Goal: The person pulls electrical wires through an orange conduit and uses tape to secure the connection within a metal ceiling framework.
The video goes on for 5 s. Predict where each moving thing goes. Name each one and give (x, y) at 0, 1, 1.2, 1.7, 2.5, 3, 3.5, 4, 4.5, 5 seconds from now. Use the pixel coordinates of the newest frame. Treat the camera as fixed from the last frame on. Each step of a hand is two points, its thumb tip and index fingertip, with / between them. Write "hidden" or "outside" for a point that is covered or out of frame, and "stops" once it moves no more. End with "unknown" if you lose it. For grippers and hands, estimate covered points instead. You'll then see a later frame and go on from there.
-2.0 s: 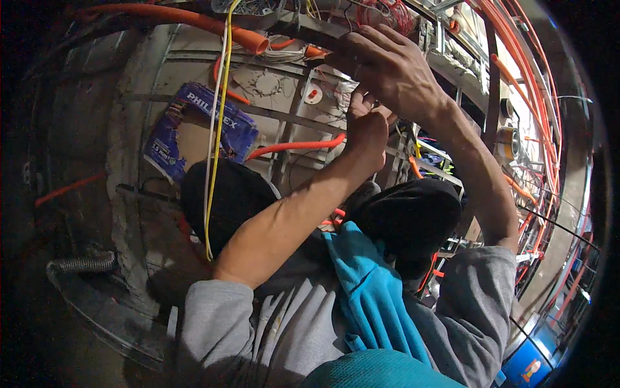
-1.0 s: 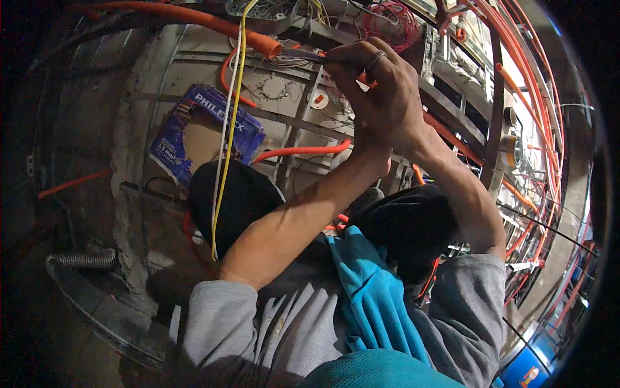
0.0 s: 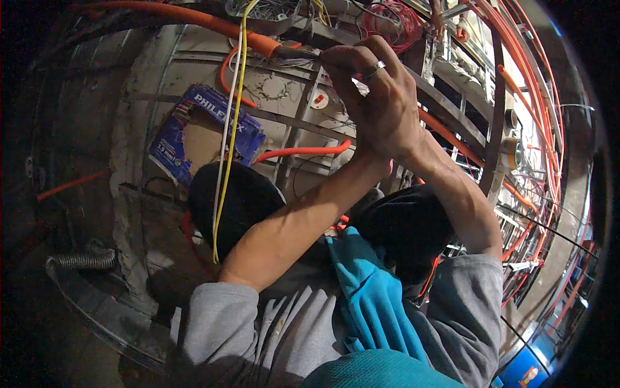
orange conduit with flared socket end: (194, 16) (194, 16) (194, 16) (194, 16) (194, 16) (194, 16) outside outside (232, 11) (239, 15)
long orange conduit: (434, 124) (403, 104) (371, 84) (383, 94) (432, 124) stops
small glue brush: (304, 54) (370, 60) (353, 60) (363, 61) (519, 151) (520, 157) (520, 156) (521, 158) (349, 79) (329, 72)
left hand: (393, 97)/(392, 89) (400, 101)/(387, 87) (400, 109)/(387, 90) (394, 106)/(382, 88) (277, 91)/(273, 71) (180, 59)/(209, 41) (203, 20)/(211, 22) (223, 24)/(227, 26) (236, 25)/(235, 27) (242, 23)/(244, 28)
right hand: (338, 71)/(333, 57) (405, 69)/(398, 55) (382, 67)/(375, 58) (395, 74)/(390, 62) (529, 165)/(532, 157) (531, 169)/(529, 159) (530, 169)/(531, 161) (531, 177)/(530, 163) (373, 93)/(373, 83) (354, 86)/(356, 75)

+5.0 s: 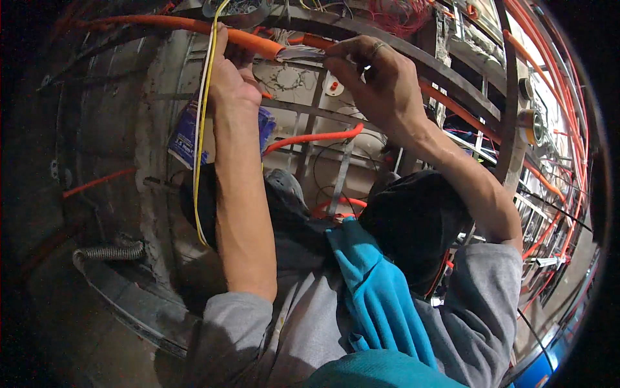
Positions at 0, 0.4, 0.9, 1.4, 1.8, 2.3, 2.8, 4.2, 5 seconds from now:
orange conduit with flared socket end: (189, 24) (189, 23) (191, 24) (191, 25) (209, 22) (206, 10) (199, 5) outside outside
small glue brush: (308, 54) (305, 62) (303, 68) (295, 59) (285, 58) (284, 64) (354, 65) (505, 101) (489, 100)
left hand: (222, 24)/(226, 28) (217, 26)/(222, 26) (219, 26)/(224, 28) (217, 29)/(221, 29) (207, 38)/(215, 40) (201, 28)/(212, 35) (209, 29)/(214, 36) (362, 111)/(348, 102) (366, 150)/(353, 135)
right hand: (334, 64)/(338, 53) (328, 81)/(335, 64) (319, 75)/(311, 83) (322, 81)/(312, 60) (303, 66)/(303, 55) (297, 77)/(292, 83) (360, 72)/(350, 75) (495, 119)/(500, 102) (491, 106)/(492, 103)

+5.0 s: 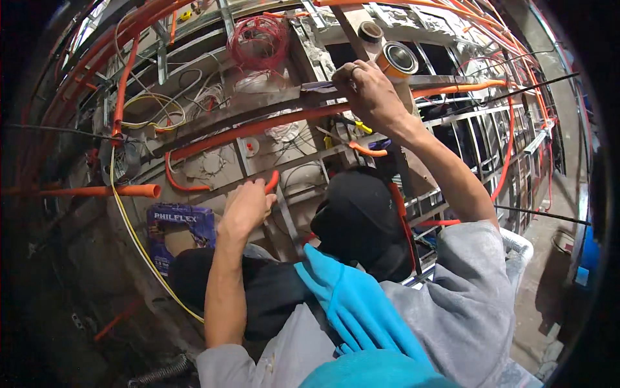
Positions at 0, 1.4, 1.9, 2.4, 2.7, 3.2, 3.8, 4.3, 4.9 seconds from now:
orange conduit with flared socket end: (82, 191) (82, 191) (82, 191) (82, 191) (82, 191) (88, 205) (95, 193) (102, 209) (99, 216)
long orange conduit: (310, 113) (310, 113) (310, 113) (310, 113) (310, 113) (310, 113) (269, 116) (263, 117) (290, 116)
small glue brush: (323, 86) (322, 88) (322, 90) (317, 92) (264, 120) stops
left hand: (275, 198)/(260, 193) (283, 195)/(270, 192) (284, 196)/(271, 191) (272, 226)/(262, 193) (87, 249)/(84, 246) (123, 205)/(93, 190) (133, 186)/(109, 175) (133, 201)/(119, 188) (140, 202)/(130, 192)
right hand: (345, 82)/(344, 78) (349, 87)/(337, 70) (344, 90)/(335, 69) (353, 83)/(343, 58) (307, 140)/(276, 126) (267, 157)/(236, 139) (271, 141)/(240, 124) (263, 141)/(238, 125) (245, 141)/(228, 133)

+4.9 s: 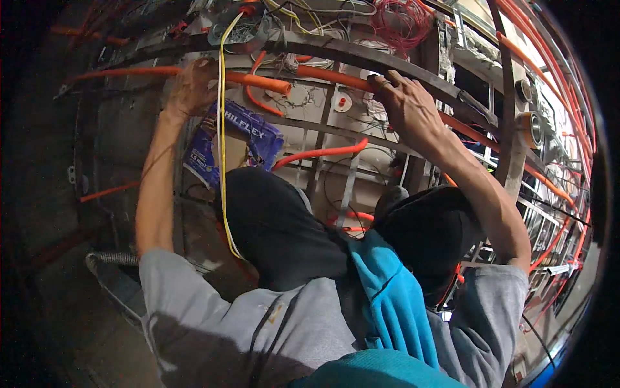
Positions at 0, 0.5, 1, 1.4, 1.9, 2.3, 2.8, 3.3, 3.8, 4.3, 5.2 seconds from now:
orange conduit with flared socket end: (174, 71) (173, 79) (170, 87) (176, 80) (177, 80) (180, 80) (181, 80) (183, 75) (187, 72) (191, 71) (194, 69)
long orange conduit: (417, 102) (418, 105) (411, 103) (416, 105) (418, 106) (419, 107) (419, 110) (420, 112) (419, 112) (422, 113) (419, 110)
left hand: (226, 84)/(221, 68) (220, 79)/(217, 67) (229, 86)/(222, 76) (243, 83)/(232, 70) (243, 84)/(232, 70) (239, 84)/(229, 72) (246, 83)/(234, 73) (249, 79)/(233, 74) (249, 77)/(237, 67) (256, 78)/(238, 72) (256, 77)/(248, 72)
right hand: (384, 96)/(372, 78) (382, 93)/(376, 86) (380, 90)/(375, 85) (386, 92)/(381, 85) (388, 98)/(375, 80) (393, 104)/(380, 89) (387, 103)/(375, 90) (389, 103)/(379, 95) (392, 101)/(377, 91) (390, 101)/(377, 93) (380, 101)/(369, 98)

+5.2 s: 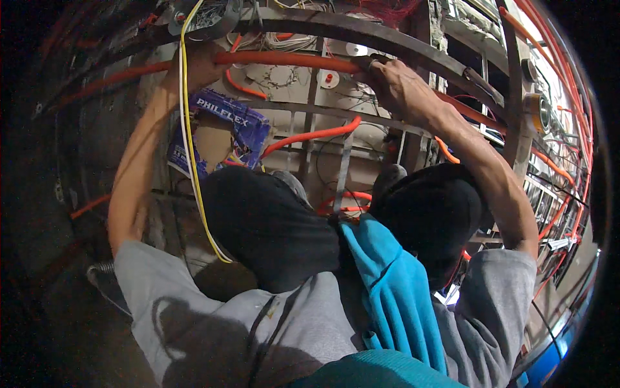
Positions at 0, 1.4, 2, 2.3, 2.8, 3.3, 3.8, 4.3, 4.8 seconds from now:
orange conduit with flared socket end: (163, 66) (162, 76) (155, 74) (178, 57) (172, 69) (149, 75) stops
long orange conduit: (415, 85) (437, 99) (412, 87) (419, 91) (430, 96) (420, 91) (417, 92) (414, 86) (408, 87)
left hand: (231, 64)/(222, 60) (226, 73)/(210, 71) (192, 81)/(196, 86) (166, 82)/(186, 84) (155, 82)/(185, 74) (136, 62)/(152, 78) (144, 57)/(147, 66) (137, 59)/(156, 64) (144, 58)/(153, 69)
right hand: (373, 79)/(360, 75) (363, 80)/(365, 74) (344, 70)/(369, 82) (343, 66)/(373, 78) (359, 80)/(378, 80) (346, 76)/(370, 83) (347, 82)/(369, 81) (355, 76)/(374, 78) (340, 74)/(374, 90)

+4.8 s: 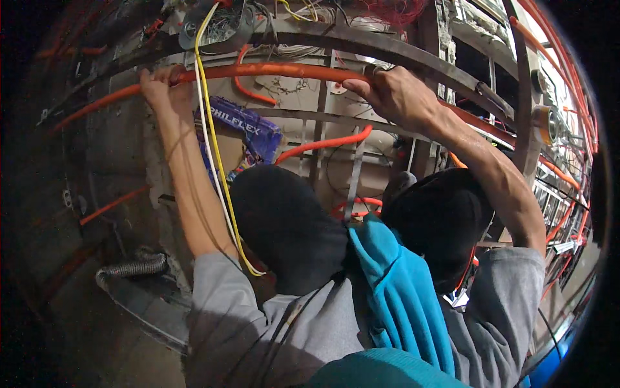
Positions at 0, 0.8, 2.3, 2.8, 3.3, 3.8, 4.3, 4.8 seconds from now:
orange conduit with flared socket end: (150, 85) (158, 73) (155, 59) (164, 63) (163, 67) (156, 67) (168, 59) (142, 74)
long orange conduit: (417, 96) (409, 75) (408, 67) (413, 71) (417, 80) (423, 84) stops
left hand: (146, 67)/(155, 79) (153, 60)/(176, 54) (165, 40)/(173, 45) (171, 48)/(172, 53) (164, 46)/(174, 48) (166, 41)/(177, 44) (169, 39)/(175, 39) (156, 49)/(178, 52)
right hand: (348, 84)/(382, 98) (380, 79)/(390, 74) (399, 92)/(373, 59) (398, 95)/(374, 60) (398, 101)/(374, 72) (384, 121)/(369, 97) (391, 140)/(378, 124) (428, 192)/(417, 169)

